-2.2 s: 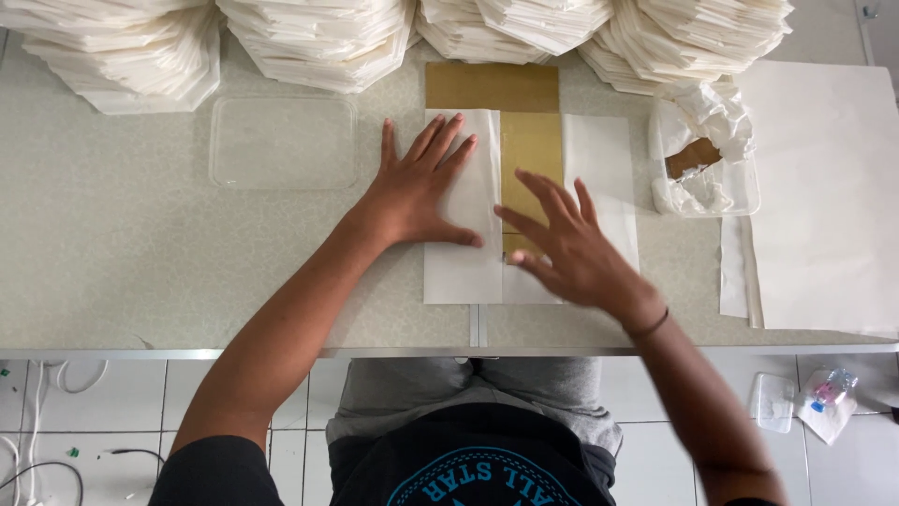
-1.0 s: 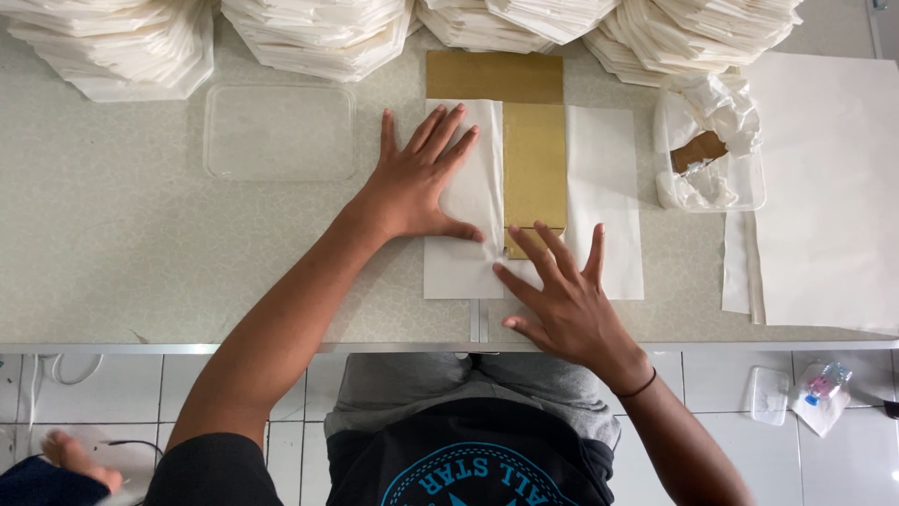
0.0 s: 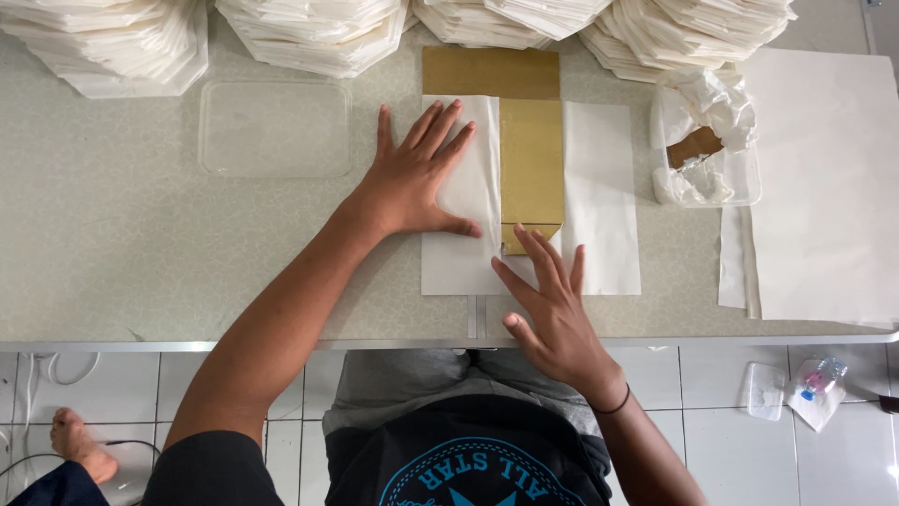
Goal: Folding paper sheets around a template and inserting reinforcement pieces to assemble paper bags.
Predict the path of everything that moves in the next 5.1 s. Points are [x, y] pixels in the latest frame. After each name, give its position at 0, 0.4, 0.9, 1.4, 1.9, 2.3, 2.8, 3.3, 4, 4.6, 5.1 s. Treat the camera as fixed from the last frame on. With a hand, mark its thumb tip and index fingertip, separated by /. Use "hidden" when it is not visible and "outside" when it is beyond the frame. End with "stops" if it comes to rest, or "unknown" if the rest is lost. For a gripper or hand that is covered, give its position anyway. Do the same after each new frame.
white paper sheet: [528, 197] [528, 197] [528, 196] [528, 196] [526, 197] [527, 197] [529, 197] [526, 199] [527, 202] [522, 201] [506, 205]
right hand: [501, 319]/[488, 265] [493, 339]/[485, 289] [474, 322]/[493, 273] [473, 313]/[494, 247] [491, 345]/[489, 277] [484, 347]/[486, 285] [475, 308]/[488, 237] [487, 363]/[494, 303] [499, 149]/[488, 126] [569, 136]/[589, 90] [612, 93]/[590, 82]

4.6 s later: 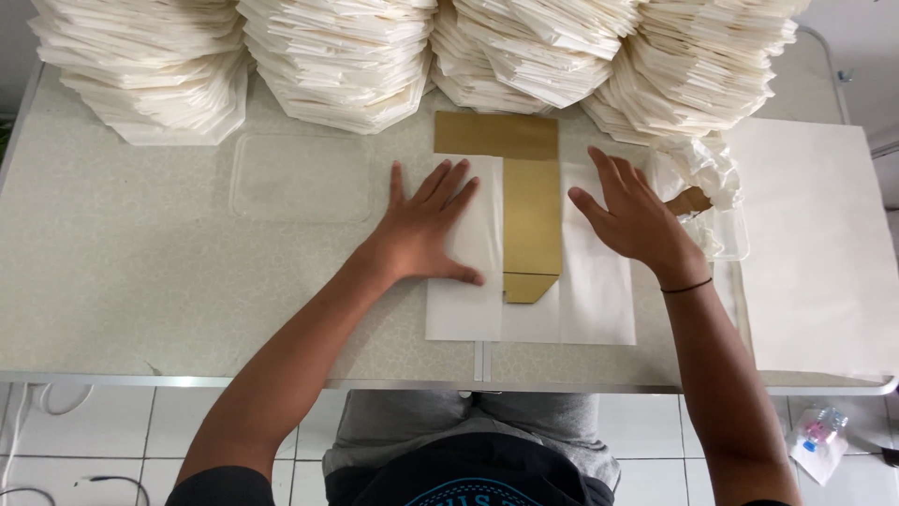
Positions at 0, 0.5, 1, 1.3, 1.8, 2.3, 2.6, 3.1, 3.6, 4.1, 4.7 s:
white paper sheet: [528, 250] [512, 252] [492, 250] [489, 249] stops
left hand: [486, 283]/[476, 183] [483, 284]/[473, 184] [485, 285]/[475, 183] [485, 285]/[474, 182] [483, 284]/[475, 182] [488, 234]/[485, 180] [482, 223]/[479, 185] [469, 212]/[472, 177] stops
right hand: [572, 193]/[589, 152] [610, 157]/[590, 145] [537, 195]/[546, 141] [498, 207]/[509, 149] [486, 225]/[488, 160] [492, 216]/[490, 159] [490, 214]/[486, 159] [519, 235]/[498, 173] [521, 243]/[493, 188] [484, 249]/[508, 161] [481, 296]/[482, 202]

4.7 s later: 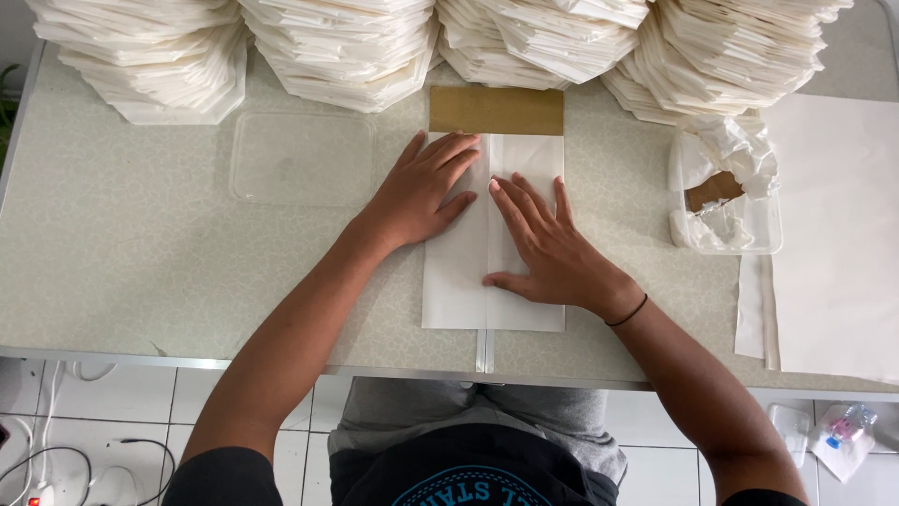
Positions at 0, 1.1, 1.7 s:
right hand: [485, 284]/[487, 187] [476, 347]/[471, 217] [502, 337]/[489, 275]

